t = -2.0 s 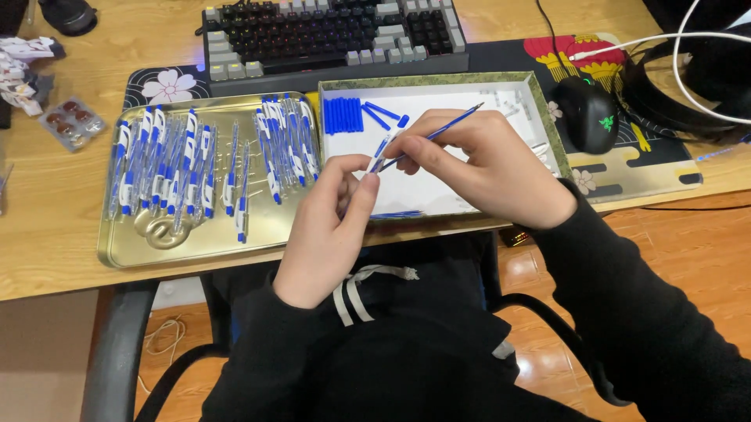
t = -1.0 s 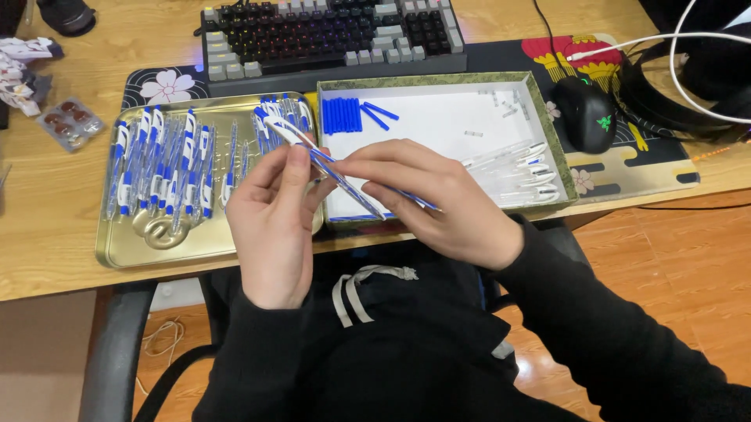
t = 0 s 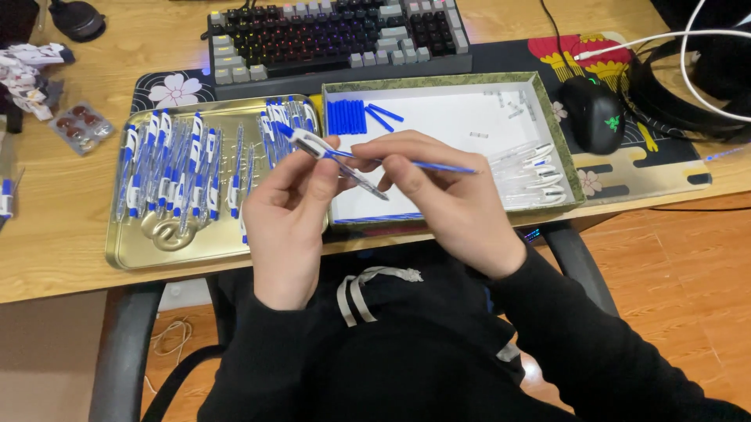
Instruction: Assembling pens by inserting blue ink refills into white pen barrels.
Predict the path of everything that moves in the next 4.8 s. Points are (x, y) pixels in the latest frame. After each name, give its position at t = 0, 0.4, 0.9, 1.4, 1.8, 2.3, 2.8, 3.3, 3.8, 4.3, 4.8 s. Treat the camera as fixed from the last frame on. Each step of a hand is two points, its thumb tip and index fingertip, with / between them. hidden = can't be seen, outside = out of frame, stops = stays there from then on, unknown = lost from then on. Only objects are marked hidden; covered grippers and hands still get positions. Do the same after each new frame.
loose blue ink refill: (411, 163) (439, 105) (446, 95) (410, 105) (389, 107) (396, 140) (608, 66) (603, 65) (449, 168) (414, 108) (503, 21)
clear pen barrel with white clip: (338, 162) (372, 192) (391, 184) (315, 186) (314, 176) (321, 154) (351, 186) (351, 181) (375, 175) (374, 104) (440, 8)
blue pen plunger: (284, 129) (375, 138) (416, 134) (387, 113) (375, 105) (384, 113) stops
left hand: (332, 163)/(337, 147) (381, 191)/(372, 180) (391, 193)/(408, 174) (307, 159)/(325, 141) (312, 163)/(319, 149) (281, 153)/(281, 145) (310, 162)/(315, 147) (314, 160)/(316, 150) (345, 172)/(350, 160) (362, 179)/(375, 180) (356, 178)/(367, 175)
right hand: (386, 162)/(356, 155) (412, 121)/(372, 117) (434, 93)/(408, 115) (417, 100)/(417, 102) (373, 107)/(388, 105) (370, 169)/(351, 141) (602, 69)/(605, 76) (600, 69)/(598, 49) (414, 200)/(395, 169) (367, 115)/(356, 114) outside/(528, 4)

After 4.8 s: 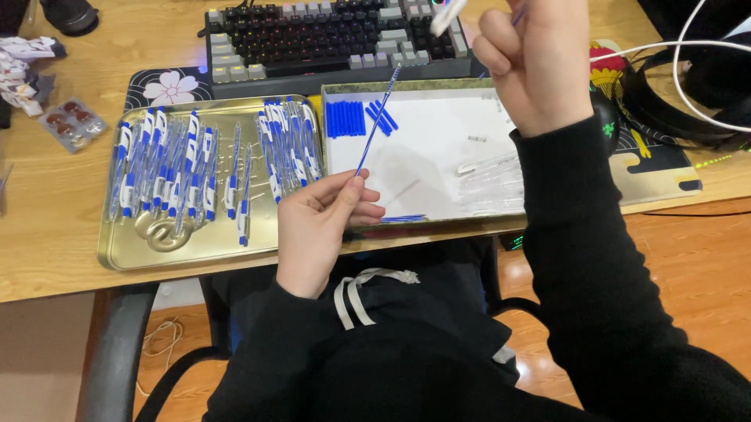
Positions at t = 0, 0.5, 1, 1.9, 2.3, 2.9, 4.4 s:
loose blue ink refill: (510, 29) (456, 110) (510, 90) (505, 139) (521, 144) (527, 147) (517, 109)
clear pen barrel with white clip: (448, 14) (445, 83) (505, 84) (487, 128) (508, 161) (506, 156) hidden
thin blue ink refill: (374, 129) (384, 135) (380, 196) (406, 219) (408, 219) (408, 219) hidden
left hand: (360, 182)/(371, 179) (362, 184)/(368, 175) (337, 206)/(335, 205) (396, 235)/(395, 226) stops
right hand: outside/(536, 13) (411, 84)/(404, 92) (495, 109)/(497, 117) (490, 144)/(487, 139) (502, 170)/(508, 157) (514, 162)/(506, 161) (497, 124)/(498, 122)

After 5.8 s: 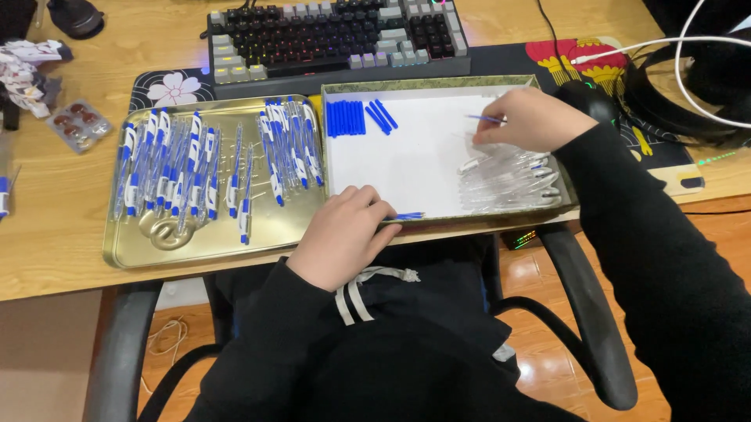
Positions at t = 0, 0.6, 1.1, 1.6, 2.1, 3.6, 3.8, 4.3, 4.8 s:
loose blue ink refill: (495, 120) (523, 115) (514, 106) (498, 111) (489, 115) (418, 147) (440, 119) (407, 189) (411, 184)
clear pen barrel with white clip: (246, 195) (246, 195) (247, 181) (247, 169) (243, 167) (393, 186) (364, 172) (348, 183) (325, 172)
blue pen plunger: hidden hidden hidden hidden hidden hidden (370, 142) (290, 127) (265, 121)
left hand: (393, 229)/(391, 220) (399, 223)/(394, 205) (265, 170)/(253, 158) (255, 166)/(242, 163) (251, 165)/(238, 185) (393, 190)/(408, 204) (373, 180)/(368, 168) (325, 160)/(335, 151) (308, 154)/(302, 148)
right hand: (476, 140)/(481, 137) (498, 131)/(516, 140) (489, 117)/(493, 120) (476, 119)/(487, 132) (468, 126)/(474, 133) (397, 151)/(386, 156) (424, 127)/(396, 130) (373, 191)/(356, 176) (376, 180)/(366, 168)

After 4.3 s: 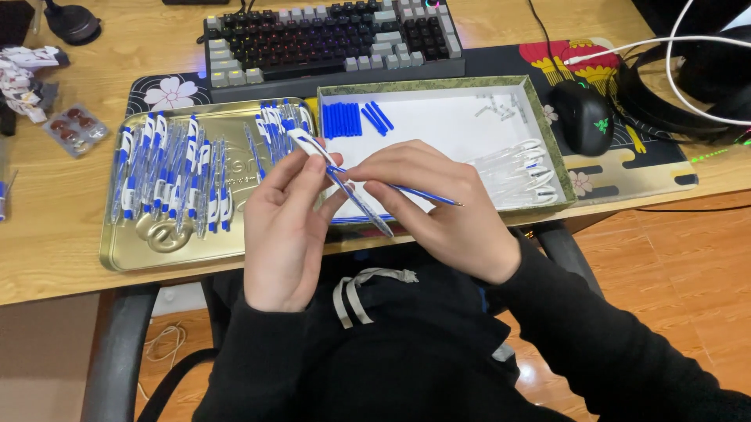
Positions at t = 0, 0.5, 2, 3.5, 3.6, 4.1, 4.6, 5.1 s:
loose blue ink refill: (399, 188) (402, 182) (413, 141) (383, 110) (383, 108) (372, 117) (380, 122) (377, 124)
clear pen barrel with white clip: (341, 183) (318, 172) (365, 194) (355, 202) (355, 203) (357, 205) (354, 203) (361, 207)
blue pen plunger: (283, 128) (258, 122) (376, 152) (382, 120) (382, 118) (375, 121) stops
left hand: (318, 161)/(328, 152) (301, 154)/(296, 149) (383, 190)/(359, 191) (365, 184)/(364, 173) (365, 184)/(364, 173) (368, 187)/(367, 176) (364, 186)/(363, 175) (371, 187)/(372, 178)
right hand: (365, 190)/(348, 175) (368, 179)/(358, 167) (366, 161)/(356, 158) (374, 134)/(376, 110) (377, 131)/(378, 110) (376, 128)/(371, 116) (397, 122)/(391, 112) (389, 130)/(386, 119)

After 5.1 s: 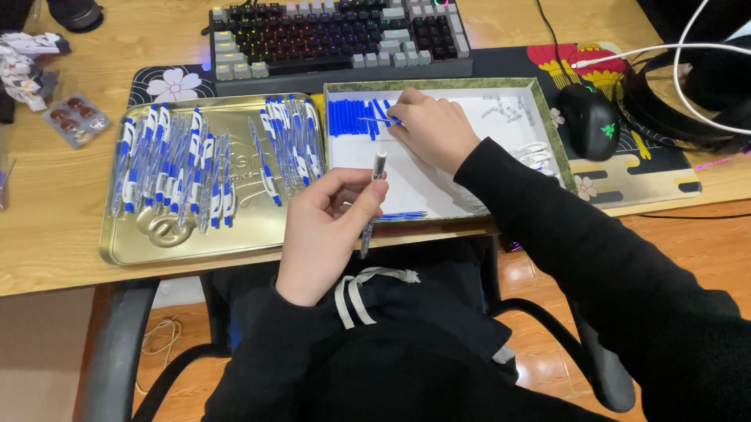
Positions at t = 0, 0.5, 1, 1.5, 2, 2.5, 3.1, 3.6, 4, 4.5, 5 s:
loose blue ink refill: (385, 121) (374, 115) (388, 131) (435, 58) (439, 49) (442, 40) (538, 38) (519, 75) (512, 87) (510, 85) (540, 53)
clear pen barrel with white clip: (373, 205) (368, 200) (335, 175) (382, 102) (396, 14) (426, 57) (530, 39) (516, 67) (506, 78) (506, 77) (514, 57)
thin blue ink refill: hidden hidden hidden hidden (366, 119) (365, 112) (376, 180) (404, 196) (408, 206) (407, 211) (404, 211)
left hand: (383, 185)/(384, 176) (378, 182)/(379, 170) (309, 160)/(291, 132) (355, 171)/(360, 175) (358, 175)/(369, 176) (355, 171)/(364, 171) (337, 177)/(342, 176) (393, 185)/(377, 182) (407, 229)/(384, 219) (393, 229)/(374, 233) (388, 230)/(386, 214)
right hand: (397, 128)/(395, 117) (381, 133)/(379, 111) (367, 138)/(363, 168) (374, 82)/(381, 92) (451, 14)/(481, 26) (381, 56)/(382, 72) (514, 59)/(517, 74) (525, 84)/(530, 96) (514, 97)/(527, 98) (516, 96)/(524, 95) (514, 75)/(513, 3)

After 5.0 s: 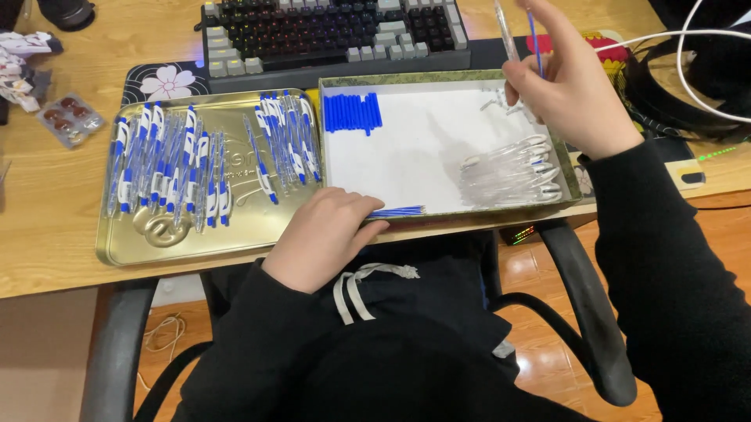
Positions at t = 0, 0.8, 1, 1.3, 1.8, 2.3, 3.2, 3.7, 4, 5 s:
loose blue ink refill: (536, 45) (527, 115) (518, 122) (515, 123) (482, 128) (494, 107) (460, 98) (485, 101) (435, 163) (425, 144)
clear pen barrel with white clip: (509, 49) (521, 139) (502, 151) (499, 156) (492, 156) (494, 154) hidden hidden hidden hidden
blue and white click pen: (261, 162) (261, 162) (261, 162) (261, 162) (261, 162) (266, 164) (386, 144) (336, 158) (353, 166) (355, 187)
left hand: (384, 228)/(382, 211) (382, 225)/(378, 217) (383, 224)/(379, 216) (382, 223)/(378, 215) (378, 223)/(376, 210) (267, 159)/(257, 145) (368, 170)/(377, 131) (306, 150)/(311, 135) (334, 159)/(348, 155) (352, 170)/(352, 162)
right hand: (510, 68)/outside (510, 146)/(511, 142) (508, 153)/(505, 153) (510, 149)/(509, 152) (468, 147)/(478, 145) (476, 120)/(476, 122) (410, 123)/(395, 87) (466, 91)/(419, 92) (387, 159)/(367, 159) (395, 143)/(363, 161)

